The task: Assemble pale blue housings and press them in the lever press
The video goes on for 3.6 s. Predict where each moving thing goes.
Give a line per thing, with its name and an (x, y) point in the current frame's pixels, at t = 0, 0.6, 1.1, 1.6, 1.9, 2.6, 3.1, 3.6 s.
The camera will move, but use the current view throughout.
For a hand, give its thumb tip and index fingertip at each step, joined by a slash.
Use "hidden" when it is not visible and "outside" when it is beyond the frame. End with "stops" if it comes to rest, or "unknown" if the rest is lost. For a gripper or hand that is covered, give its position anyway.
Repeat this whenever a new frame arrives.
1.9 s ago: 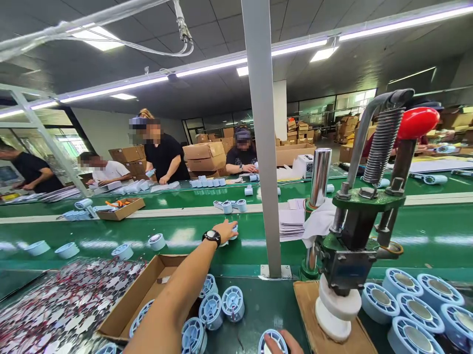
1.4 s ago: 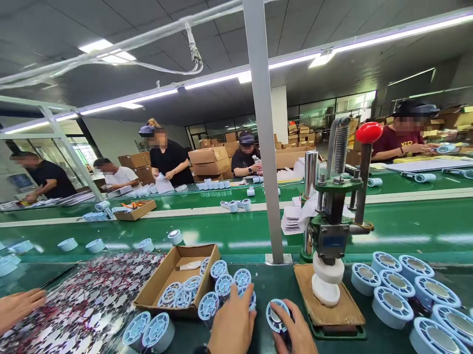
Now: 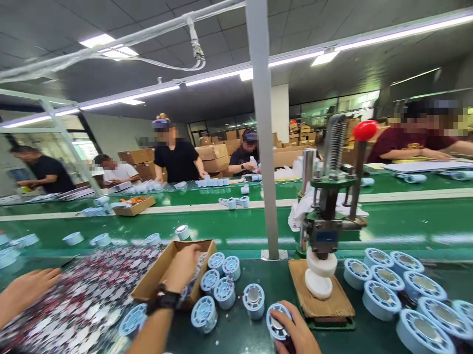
pale blue round housing: (279, 322) (302, 326) (329, 335) (330, 340) (333, 342) (302, 332) stops
pale blue slotted ring cover: hidden (208, 237) (287, 320) (288, 327) (287, 335) (302, 327) stops
left hand: (201, 254)/(207, 252) (204, 244)/(203, 249) (278, 344)/(281, 311) (282, 353)/(285, 298) (285, 349)/(282, 309) (297, 346)/(287, 295) (298, 343)/(292, 297) (303, 331)/(292, 300)
right hand: (284, 343)/(267, 314) (307, 351)/(288, 313) outside/(315, 326) outside/(319, 328) outside/(320, 330) (311, 349)/(307, 309) (309, 343)/(314, 309) (332, 331)/(311, 285)

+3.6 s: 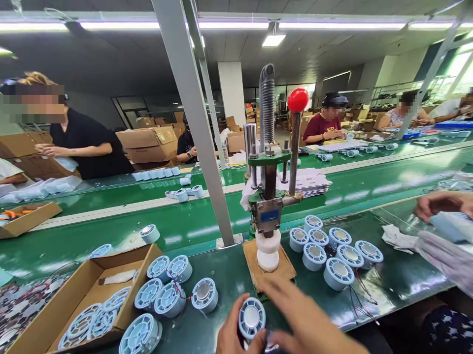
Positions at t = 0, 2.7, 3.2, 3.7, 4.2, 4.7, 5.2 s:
pale blue round housing: (252, 321) (312, 270) (327, 262) (337, 250) stops
pale blue round housing: (149, 234) hidden (231, 292) (232, 305) (256, 322) (266, 321) (260, 320)
pale blue slotted ring cover: (252, 317) (311, 268) (327, 257) (338, 246) stops
pale blue slotted ring cover: hidden hidden hidden hidden (184, 322) (242, 328) (260, 314)
right hand: (279, 312)/(259, 275) (316, 279)/(300, 263) (329, 267)/(315, 254) (294, 300)/(282, 285) (253, 335)/(244, 316) (273, 336)/(264, 306) (276, 334)/(268, 295)

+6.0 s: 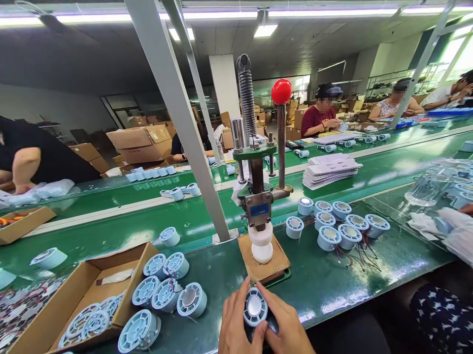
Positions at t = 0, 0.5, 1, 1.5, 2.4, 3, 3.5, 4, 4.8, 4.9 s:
pale blue round housing: (191, 300) (191, 300) (191, 300) (191, 300) (197, 318) (235, 285) (222, 311) (230, 310) (244, 307) (244, 308)
pale blue round housing: (255, 309) (248, 272) (263, 265) (256, 287) (262, 260) (283, 260) (310, 260) stops
pale blue round housing: (169, 236) (169, 236) (169, 236) (180, 240) (193, 266) stops
pale blue slotted ring cover: (255, 306) (253, 273) hidden hidden (250, 271) (274, 267) (300, 264) stops
pale blue slotted ring cover: hidden hidden hidden hidden hidden hidden (142, 316) (220, 316) (243, 304) (243, 305)
left hand: (253, 321)/(248, 280) (250, 278)/(240, 254) (257, 254)/(251, 232) (191, 234)/(189, 228) (192, 353)/(210, 302) (123, 303)/(115, 303) (125, 324)/(141, 314) (221, 318)/(224, 291) (241, 323)/(237, 283) (240, 325)/(235, 285)
right hand: (267, 325)/(256, 283) (283, 102)/(275, 83) (291, 88)/(274, 98) (348, 176)/(332, 151) (259, 256)/(273, 231) unknown

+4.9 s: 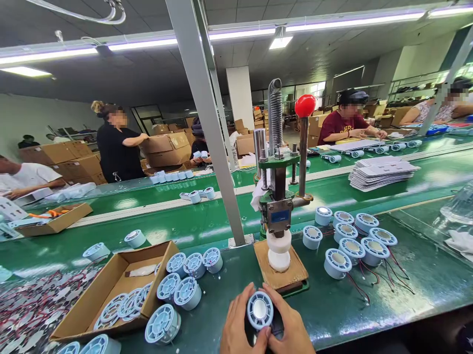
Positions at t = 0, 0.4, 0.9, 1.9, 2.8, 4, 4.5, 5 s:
pale blue round housing: (260, 313) (263, 319) (257, 306) (278, 258) (284, 244) (321, 266) stops
pale blue round housing: (213, 260) (213, 260) (213, 260) (213, 258) (219, 271) (208, 296) (202, 291) (202, 291)
pale blue round housing: (135, 238) (135, 238) (135, 238) (135, 238) (135, 238) (135, 238) (161, 239) (200, 247)
pale blue slotted ring cover: (260, 309) (263, 316) (257, 304) hidden (285, 243) (322, 262) stops
left hand: (258, 328)/(252, 287) (263, 327)/(253, 290) (259, 313)/(252, 279) (208, 263)/(213, 245) (226, 279)/(223, 256) (205, 312)/(217, 283) (179, 232)/(176, 225) (218, 241)/(214, 235)
right hand: (271, 332)/(261, 290) (273, 325)/(259, 301) (292, 221)/(282, 191) unknown

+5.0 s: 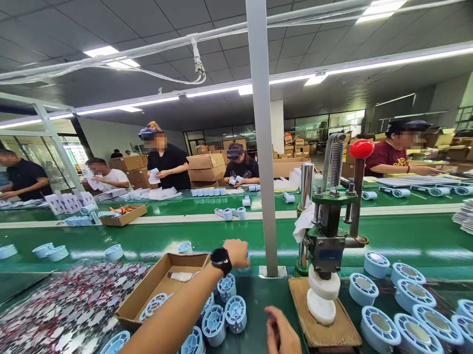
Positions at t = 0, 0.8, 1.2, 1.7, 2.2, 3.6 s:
pale blue round housing: (244, 261) (288, 340) outside outside outside hidden
pale blue slotted ring cover: hidden hidden (260, 331) outside outside hidden
left hand: (256, 259)/(252, 251) (182, 287)/(176, 287) (250, 337)/(254, 333) outside/(281, 339) outside/(277, 328) unknown
right hand: (272, 325)/(264, 312) (279, 349)/(263, 334) outside outside outside/(306, 346) (359, 274)/(338, 241)

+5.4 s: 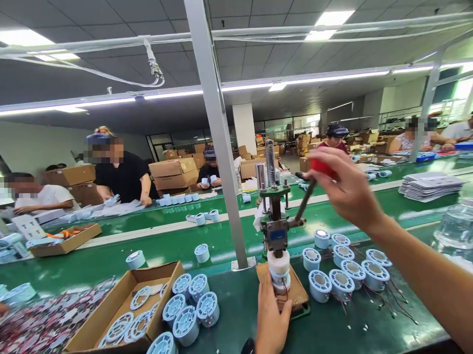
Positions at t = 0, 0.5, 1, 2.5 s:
pale blue round housing: (280, 278) (275, 269) (354, 313) (324, 291)
pale blue round housing: (202, 253) (202, 253) (218, 246) (245, 324)
pale blue slotted ring cover: hidden hidden (354, 312) (325, 286)
left hand: (285, 303)/(273, 272) (203, 245)/(201, 235) (214, 234)/(213, 241) outside/(218, 326)
right hand: (314, 177)/(301, 161) (278, 271)/(287, 244) (341, 306)/(354, 290) (263, 337)/(245, 326)

